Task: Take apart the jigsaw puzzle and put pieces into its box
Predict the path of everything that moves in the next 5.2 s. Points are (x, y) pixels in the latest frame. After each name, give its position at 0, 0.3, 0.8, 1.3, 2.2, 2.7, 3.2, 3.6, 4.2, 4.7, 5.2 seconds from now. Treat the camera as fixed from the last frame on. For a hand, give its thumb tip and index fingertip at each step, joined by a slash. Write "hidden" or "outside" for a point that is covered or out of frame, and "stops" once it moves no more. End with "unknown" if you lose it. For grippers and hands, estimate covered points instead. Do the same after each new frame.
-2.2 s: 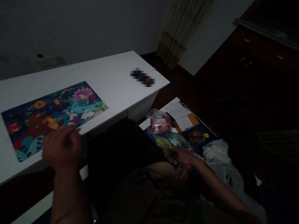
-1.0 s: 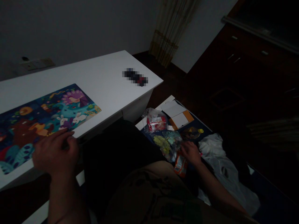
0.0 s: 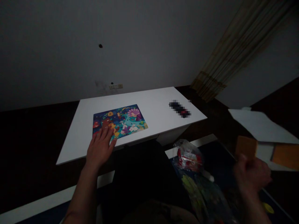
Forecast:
orange and white cardboard box: (269, 146) (189, 103) (150, 107) stops
colorful jigsaw puzzle: (120, 123) (120, 123) (120, 123) (108, 130) (105, 129) (101, 132) (101, 132) (101, 132) (104, 131) stops
yellow-backed puzzle pieces: hidden hidden hidden hidden (87, 146) (100, 133) (145, 114) (154, 112) (151, 115) stops
yellow-backed puzzle pieces: hidden hidden hidden hidden hidden hidden hidden hidden hidden (105, 145) (103, 139)
left hand: (116, 139)/(115, 128) (110, 144)/(109, 131) (100, 152)/(99, 137) (84, 160)/(86, 148) (81, 151)/(86, 146) (95, 135)/(95, 132) (139, 116)/(140, 114) (152, 106)/(151, 103) (110, 147)/(112, 139) (104, 152)/(108, 143) (99, 143)/(103, 137)
right hand: (241, 158)/(240, 153) (186, 128)/(186, 130) (149, 120)/(149, 120) (110, 152)/(101, 145) (86, 147)/(88, 146) (101, 133)/(102, 134) (149, 112)/(148, 111) (160, 111)/(159, 106) (124, 142)/(118, 139) (113, 150)/(108, 144) (110, 137)/(111, 136)

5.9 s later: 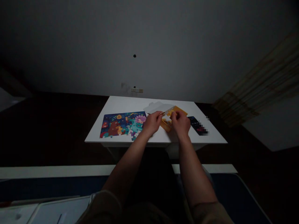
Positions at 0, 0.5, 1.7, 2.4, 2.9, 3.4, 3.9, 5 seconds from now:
colorful jigsaw puzzle: (124, 124) (125, 125) (127, 126) (126, 126) (126, 126) (126, 126) (126, 126) (129, 127)
yellow-backed puzzle pieces: (168, 114) (169, 121) hidden hidden hidden hidden hidden hidden
yellow-backed puzzle pieces: hidden hidden (143, 132) (143, 124) (168, 114) (172, 117) hidden hidden
yellow-backed puzzle pieces: hidden hidden hidden (151, 131) (155, 134) (160, 137) (183, 121) (173, 120)
left hand: (162, 116)/(165, 113) (147, 133)/(149, 124) (141, 133)/(141, 133) (142, 122)/(142, 122) (168, 116)/(170, 110) (171, 116)/(174, 113) (164, 117)/(171, 114) (142, 143)/(146, 136)
right hand: (175, 113)/(174, 114) (164, 130)/(162, 126) (147, 131)/(146, 131) (149, 132)/(149, 130) (154, 136)/(152, 134) (158, 138)/(157, 137) (182, 119)/(182, 116) (151, 142)/(146, 138)

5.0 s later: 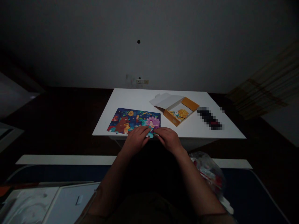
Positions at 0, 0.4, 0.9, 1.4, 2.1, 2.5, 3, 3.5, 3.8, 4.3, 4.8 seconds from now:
colorful jigsaw puzzle: (135, 121) (134, 121) (134, 121) (134, 121) (136, 121) (135, 120) (134, 121) (134, 121) (136, 121) (140, 120) (140, 119)
yellow-backed puzzle pieces: (152, 133) (156, 124) (180, 113) (184, 112) hidden hidden hidden hidden hidden hidden hidden
yellow-backed puzzle pieces: hidden hidden hidden hidden (141, 131) (152, 118) (185, 114) (178, 113) (178, 113) hidden hidden
left hand: (148, 137)/(153, 130) (148, 128)/(148, 126) (175, 112)/(174, 111) (150, 127)/(152, 121) (139, 136)/(140, 127) (137, 137)/(139, 128) (160, 127)/(161, 115) (165, 122)/(167, 110) (131, 137)/(132, 125) (134, 135)/(136, 129) (133, 139)/(134, 127)
right hand: (158, 136)/(153, 132) (160, 122)/(159, 123) (188, 109)/(193, 102) (170, 133)/(166, 129) (145, 132)/(142, 130) (157, 118)/(155, 119) (188, 114)/(188, 111) (175, 126)/(173, 126) (164, 133)/(162, 132) (150, 133)/(146, 128) (142, 126)/(139, 125)

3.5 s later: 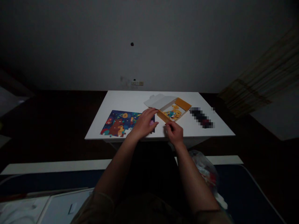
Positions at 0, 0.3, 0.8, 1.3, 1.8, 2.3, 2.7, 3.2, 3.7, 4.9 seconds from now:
colorful jigsaw puzzle: (128, 123) (129, 123) (133, 122) (134, 122) (134, 122) (135, 121) stops
yellow-backed puzzle pieces: hidden hidden hidden (131, 127) (175, 111) hidden hidden hidden hidden hidden
yellow-backed puzzle pieces: hidden hidden hidden hidden (122, 130) (130, 129) (127, 131) (158, 117) (173, 117) hidden
left hand: (158, 123)/(160, 112) (125, 140)/(125, 128) (128, 138)/(130, 131) (127, 142)/(128, 129) (122, 133)/(127, 128) (131, 131)/(134, 128) (129, 132)/(130, 127) (116, 130)/(118, 128) (116, 133)/(120, 130) (118, 134)/(120, 130)
right hand: (168, 127)/(166, 127) (158, 134)/(155, 133) (144, 135)/(140, 130) (135, 128)/(133, 127) (179, 108)/(182, 106) (137, 135)/(135, 126) (133, 132)/(130, 129) (164, 119)/(161, 115) (171, 125)/(171, 120) (159, 147)/(156, 139)

